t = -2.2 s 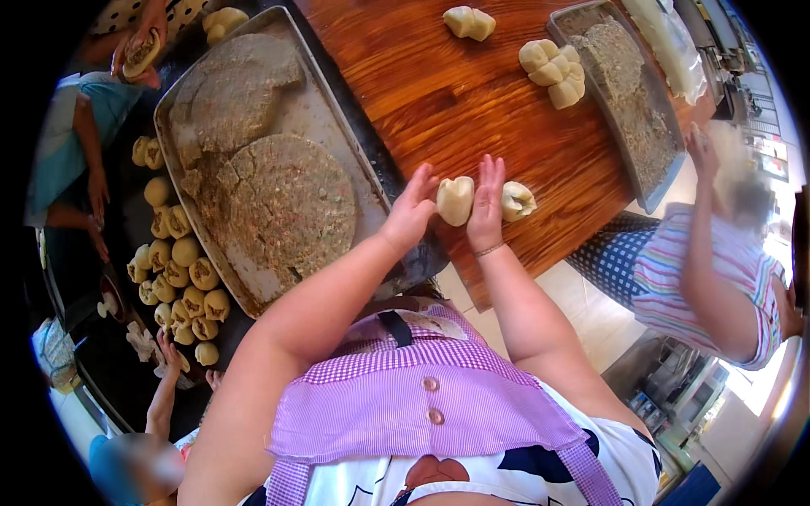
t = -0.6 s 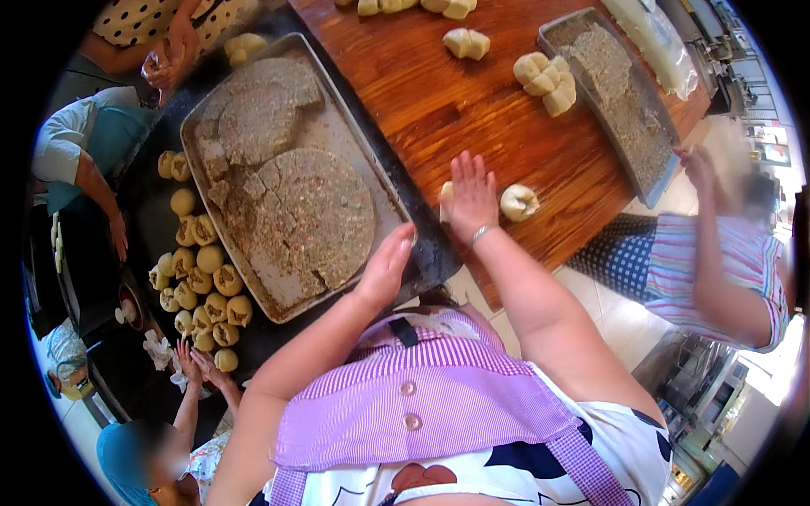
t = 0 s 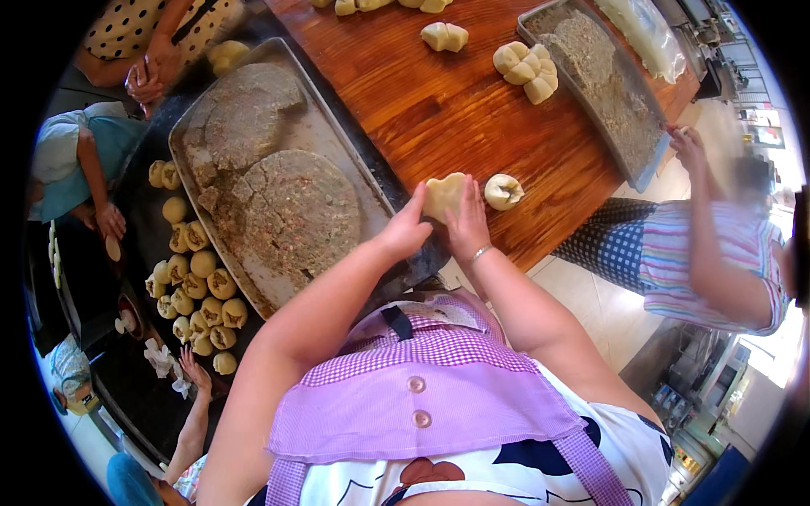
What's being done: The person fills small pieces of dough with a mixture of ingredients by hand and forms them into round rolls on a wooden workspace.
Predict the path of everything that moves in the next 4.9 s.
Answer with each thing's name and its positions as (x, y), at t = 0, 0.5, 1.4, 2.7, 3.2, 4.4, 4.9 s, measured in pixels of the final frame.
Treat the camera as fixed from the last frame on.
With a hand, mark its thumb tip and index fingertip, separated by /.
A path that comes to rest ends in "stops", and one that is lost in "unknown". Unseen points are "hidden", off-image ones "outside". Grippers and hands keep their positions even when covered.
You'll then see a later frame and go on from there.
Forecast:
pale dough piece: (444, 197) (450, 193) (421, 206) (327, 286) (299, 300) (251, 296) (226, 276)
chunk of gray-brown filling: hidden hidden hidden hidden hidden (235, 188) (231, 271)
left hand: (427, 225)/(422, 183) (447, 233)/(452, 190) (349, 230)/(388, 233) (294, 285)/(315, 260) (286, 298)/(295, 266) (227, 300)/(238, 277) (211, 262)/(226, 238)
right hand: (445, 212)/(464, 181) (437, 258)/(446, 225) (427, 207)/(425, 201) (318, 259)/(324, 256) (293, 273)/(289, 251) (243, 201)/(230, 179) (242, 288)/(201, 246)

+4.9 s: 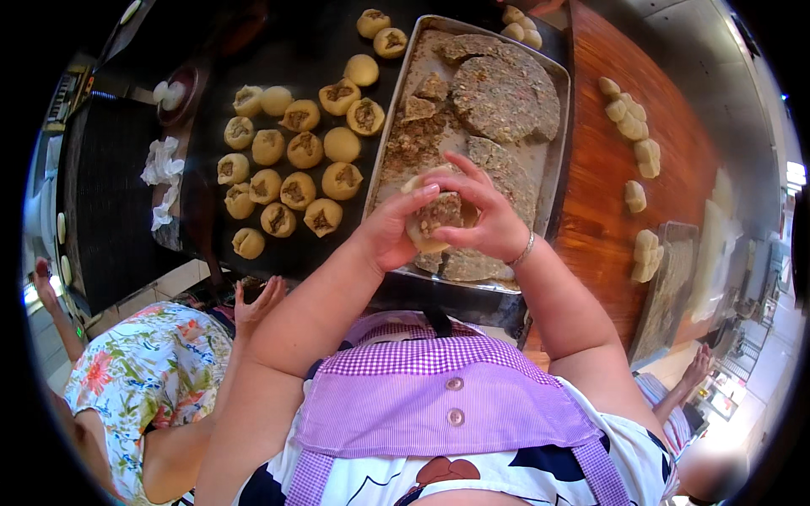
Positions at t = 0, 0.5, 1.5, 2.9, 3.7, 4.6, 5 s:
pale dough piece: (428, 210) (476, 206) (486, 237) (528, 230) (518, 240) stops
chunk of gray-brown filling: (440, 213) (485, 227) (488, 257) hidden (514, 241) (518, 235) (520, 233)
left hand: (431, 184)/(450, 177) (484, 200)/(487, 190) (504, 235)/(506, 218) (524, 230)/(527, 212) (503, 222)/(514, 209) (522, 230)/(520, 209) (493, 215)/(518, 203)
right hand: (436, 238)/(438, 161) (517, 194)/(475, 184) (508, 222)/(485, 217) (536, 235)/(537, 219) (543, 243)/(542, 215) (529, 232)/(524, 215) (549, 235)/(535, 207)

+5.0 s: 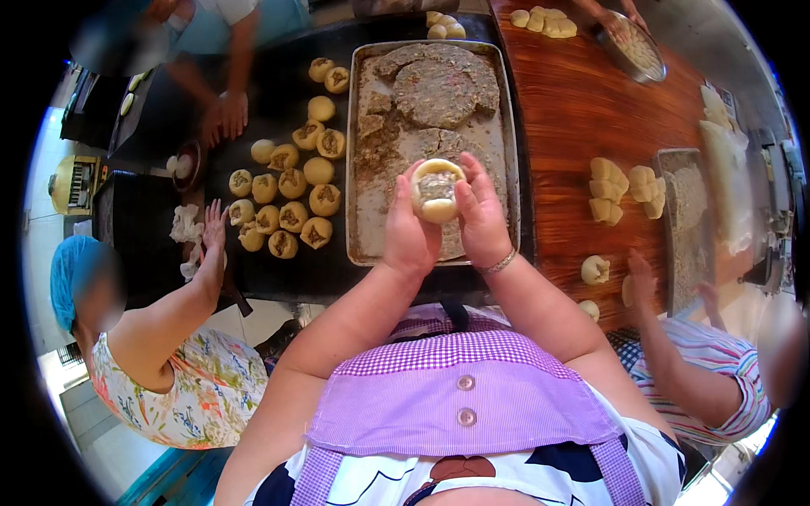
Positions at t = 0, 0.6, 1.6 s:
pale dough piece: (438, 191) (461, 204) (471, 219)
chunk of gray-brown filling: (437, 188) (462, 199) hidden
left hand: (395, 178)/(426, 161) (437, 194)/(444, 168) (472, 220)/(472, 197)
right hand: (463, 178)/(453, 161) (464, 206)/(467, 177) (479, 212)/(470, 197)

